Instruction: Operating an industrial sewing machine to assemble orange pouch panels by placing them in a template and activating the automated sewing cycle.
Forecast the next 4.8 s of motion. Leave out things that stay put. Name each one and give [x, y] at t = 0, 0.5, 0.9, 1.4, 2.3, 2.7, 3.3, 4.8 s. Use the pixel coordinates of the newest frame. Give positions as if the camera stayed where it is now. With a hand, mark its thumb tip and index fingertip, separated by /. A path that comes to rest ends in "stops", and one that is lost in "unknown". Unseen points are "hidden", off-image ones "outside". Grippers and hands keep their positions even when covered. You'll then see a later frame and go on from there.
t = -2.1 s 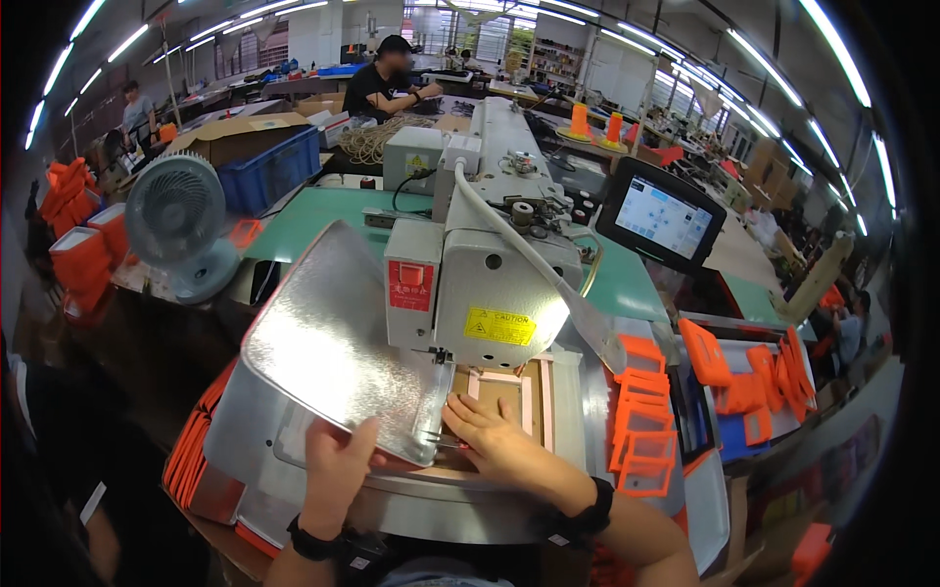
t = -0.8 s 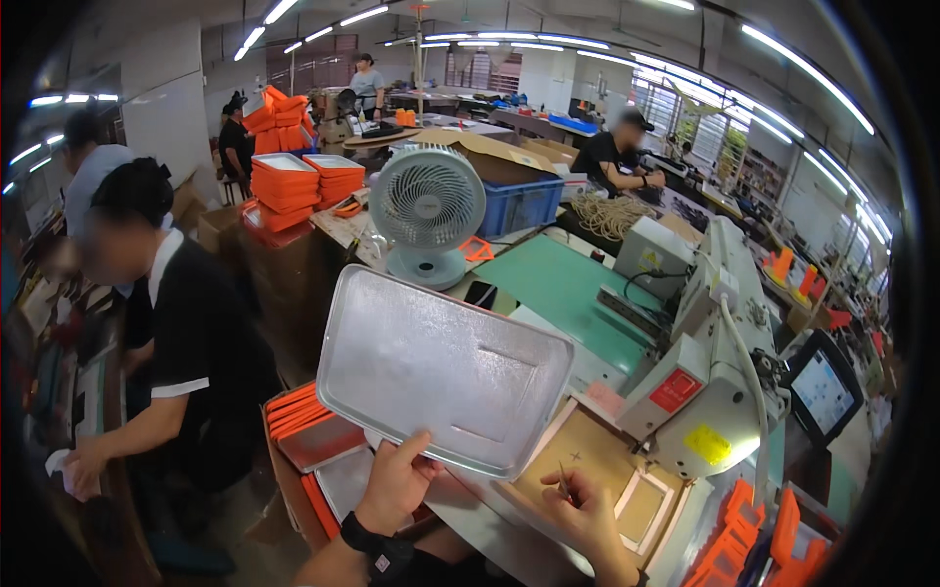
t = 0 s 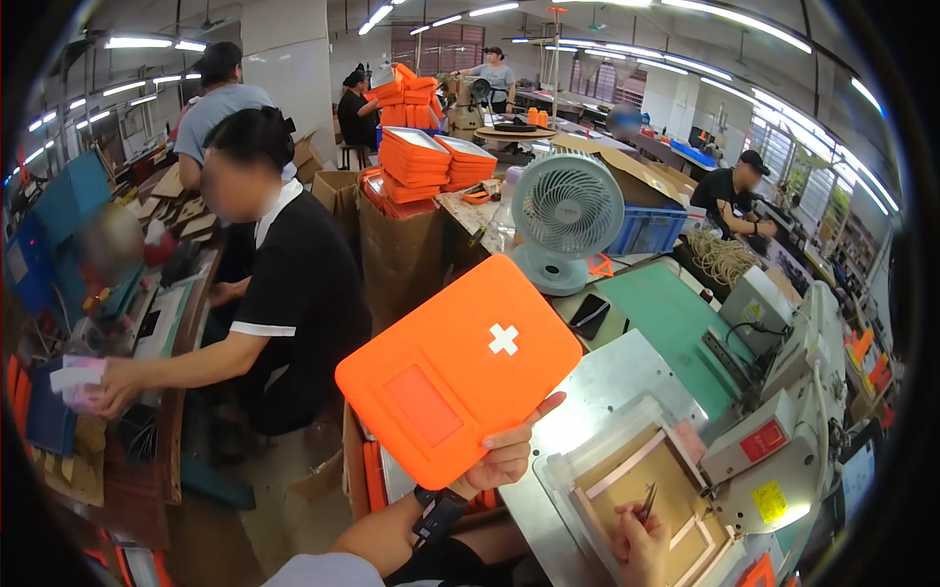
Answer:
orange pouch panel with silver lining: [458, 370] [463, 374] [492, 401] [509, 414] [475, 392] [465, 390] [384, 363] hidden
red-handled thread snips: [646, 505] [645, 506] [563, 521] [536, 498] outside [567, 582] [571, 583] [855, 425]
left hand: [508, 396]/[564, 398] [508, 401]/[564, 405] [540, 432]/[598, 441] [550, 433]/[612, 447] [525, 416]/[582, 421] [513, 410]/[568, 411] [391, 390]/[403, 382] [405, 419]/[401, 400]
right hand: [626, 512]/[619, 507] [621, 514]/[616, 509] [534, 520]/[545, 501] [530, 516]/[541, 498] outside outside/[585, 586] outside/[590, 585] [848, 437]/[855, 416]

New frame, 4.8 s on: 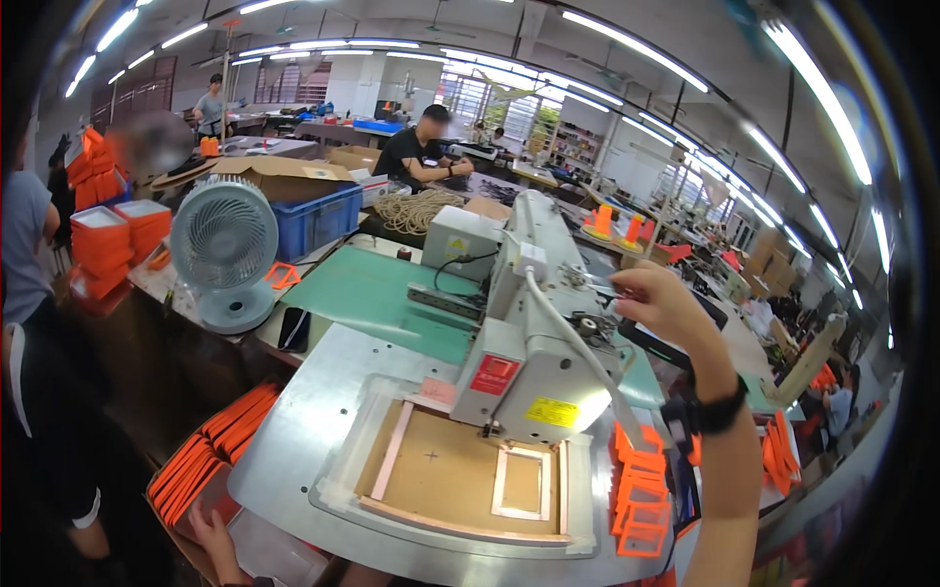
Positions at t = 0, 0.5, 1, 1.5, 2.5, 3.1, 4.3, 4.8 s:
red-handled thread snips: [613, 293] [611, 325] stops
small orange window frame: [642, 530] [642, 530] [639, 527] [635, 523] [637, 511] [642, 507] [517, 481] [518, 483]
left hand: [211, 518]/[195, 503] [385, 526]/[406, 491] [444, 489]/[453, 440] [432, 492]/[446, 447] unknown
right hand: [612, 305]/[609, 285] [653, 346]/[643, 329] [641, 551]/[656, 517] [637, 551]/[657, 522] [637, 546]/[657, 514] [672, 507]/[674, 501] [518, 467]/[515, 449] [523, 468]/[520, 455]

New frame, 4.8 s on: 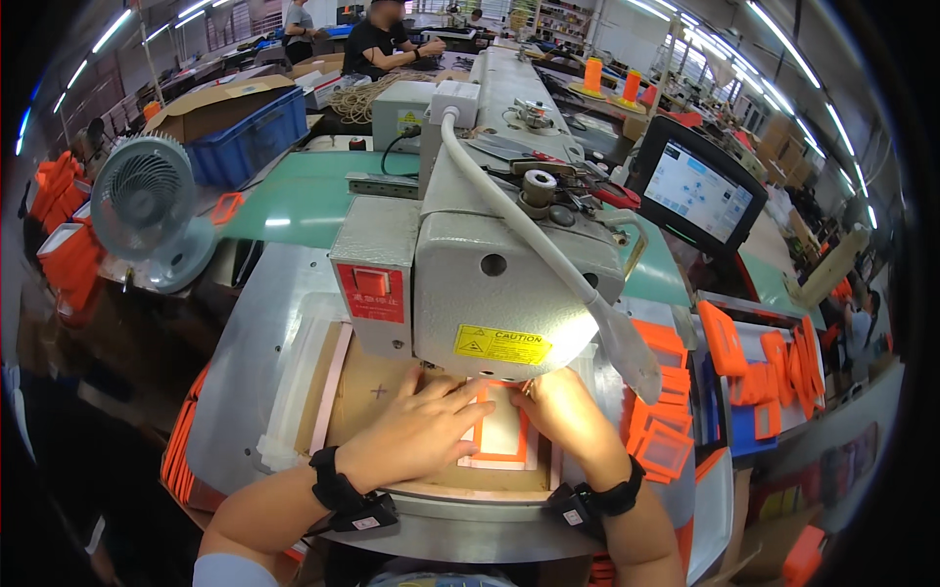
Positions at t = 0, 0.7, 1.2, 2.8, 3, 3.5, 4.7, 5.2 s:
orange pouch panel with silver lining: hidden hidden hidden [809, 479] [779, 498] [529, 539] [439, 416] [444, 415]
left hand: [473, 452]/[489, 407] [454, 466]/[493, 448] [475, 473]/[504, 450] [464, 481]/[488, 453] [470, 481]/[496, 446] outside/[398, 579] [337, 459]/[341, 450] [343, 466]/[349, 457]
right hand: [517, 394]/[512, 377] [520, 452]/[519, 390] [523, 447]/[521, 384] [776, 562]/[790, 540] [767, 571]/[779, 552] [617, 575]/[623, 562] [544, 491]/[553, 480] [541, 491]/[542, 480]

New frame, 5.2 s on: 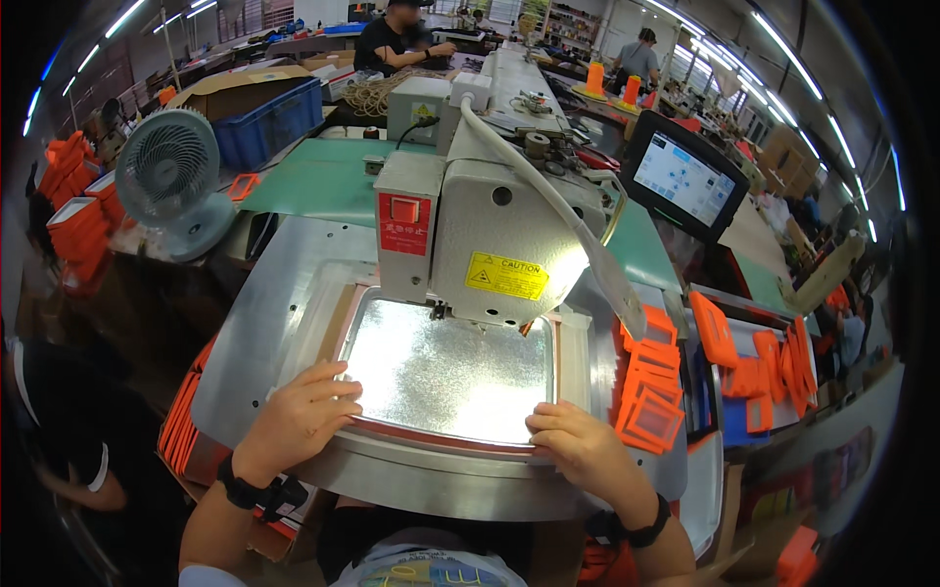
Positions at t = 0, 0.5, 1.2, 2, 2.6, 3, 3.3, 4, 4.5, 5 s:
orange pouch panel with silver lining: [448, 371] [448, 373] [455, 375] [461, 367] [466, 365] [446, 387] [444, 389] [449, 377] stops
left hand: [350, 419]/[356, 410] [348, 421]/[356, 412] [436, 407]/[458, 351] [454, 452]/[474, 382] [442, 449]/[466, 379] [459, 461]/[478, 399] [465, 460]/[488, 400] [451, 447]/[482, 404] stops
right hand: [538, 453]/[540, 440] [543, 451]/[538, 441] [537, 451]/[532, 440] [538, 447]/[531, 428] [532, 417]/[539, 364] [544, 436]/[542, 378] [543, 432]/[554, 365] [546, 442]/[559, 340] [543, 442]/[559, 346] [550, 442]/[559, 334]

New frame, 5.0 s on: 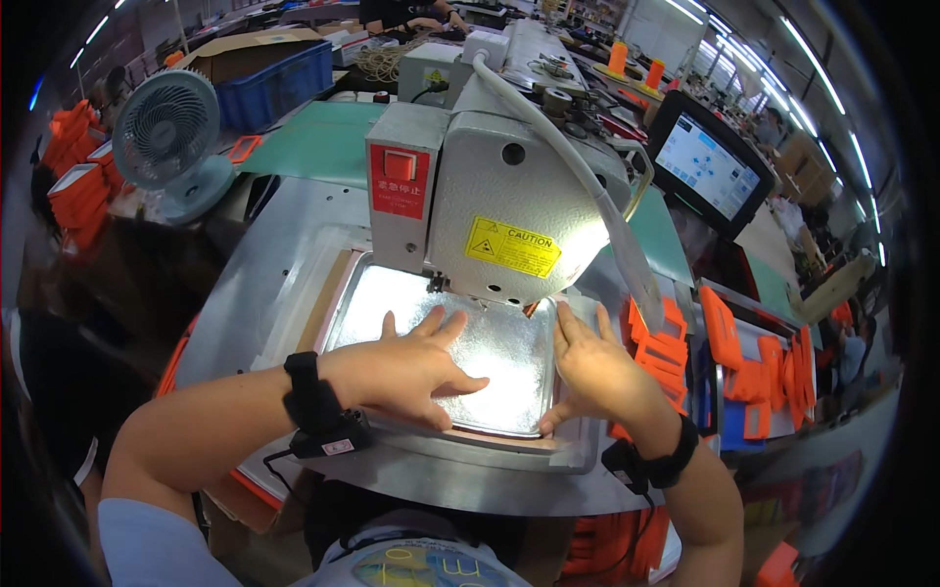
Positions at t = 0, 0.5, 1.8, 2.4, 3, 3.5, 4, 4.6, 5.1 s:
orange pouch panel with silver lining: [444, 352] [439, 347] [414, 344] [414, 312] [433, 313] [462, 327] [466, 332] [448, 343] [437, 339]
right hand: [547, 431]/[565, 317] [543, 434]/[562, 318] [511, 437]/[534, 325] [503, 392]/[516, 317] [521, 314]/[525, 261] [539, 305]/[547, 300] [543, 353]/[546, 301] [528, 401]/[561, 317] [531, 380]/[548, 367]

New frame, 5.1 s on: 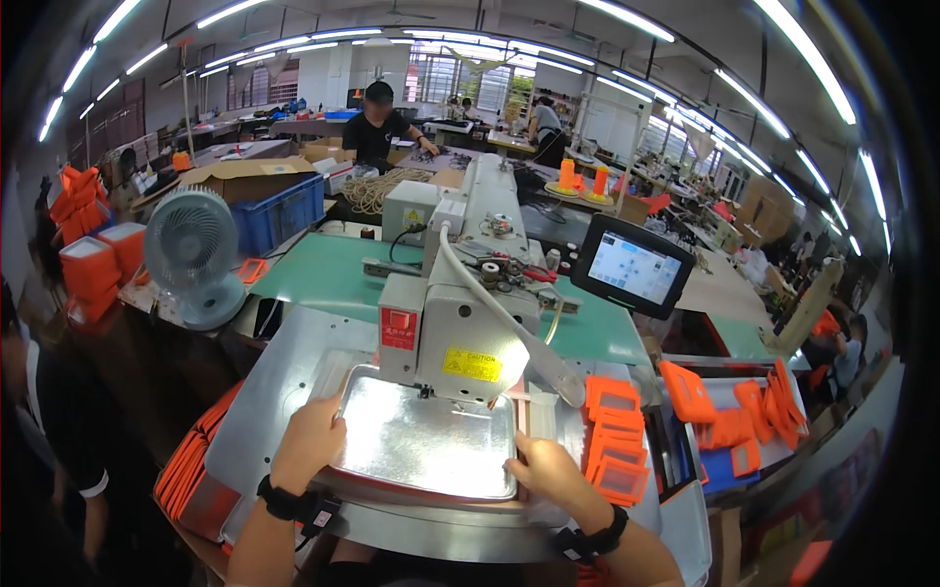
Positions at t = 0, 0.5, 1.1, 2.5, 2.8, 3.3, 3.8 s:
orange pouch panel with silver lining: [426, 436] [364, 425] [237, 441] [223, 417] stops
left hand: [338, 422]/[337, 411] [333, 477]/[304, 421] [247, 501]/[240, 481] [273, 426]/[322, 407] [282, 438]/[327, 421] [283, 448]/[319, 434] [285, 446]/[312, 435]
right hand: [507, 462]/[521, 451] [451, 453]/[450, 444] [408, 505]/[394, 485] [434, 492]/[437, 494] stops

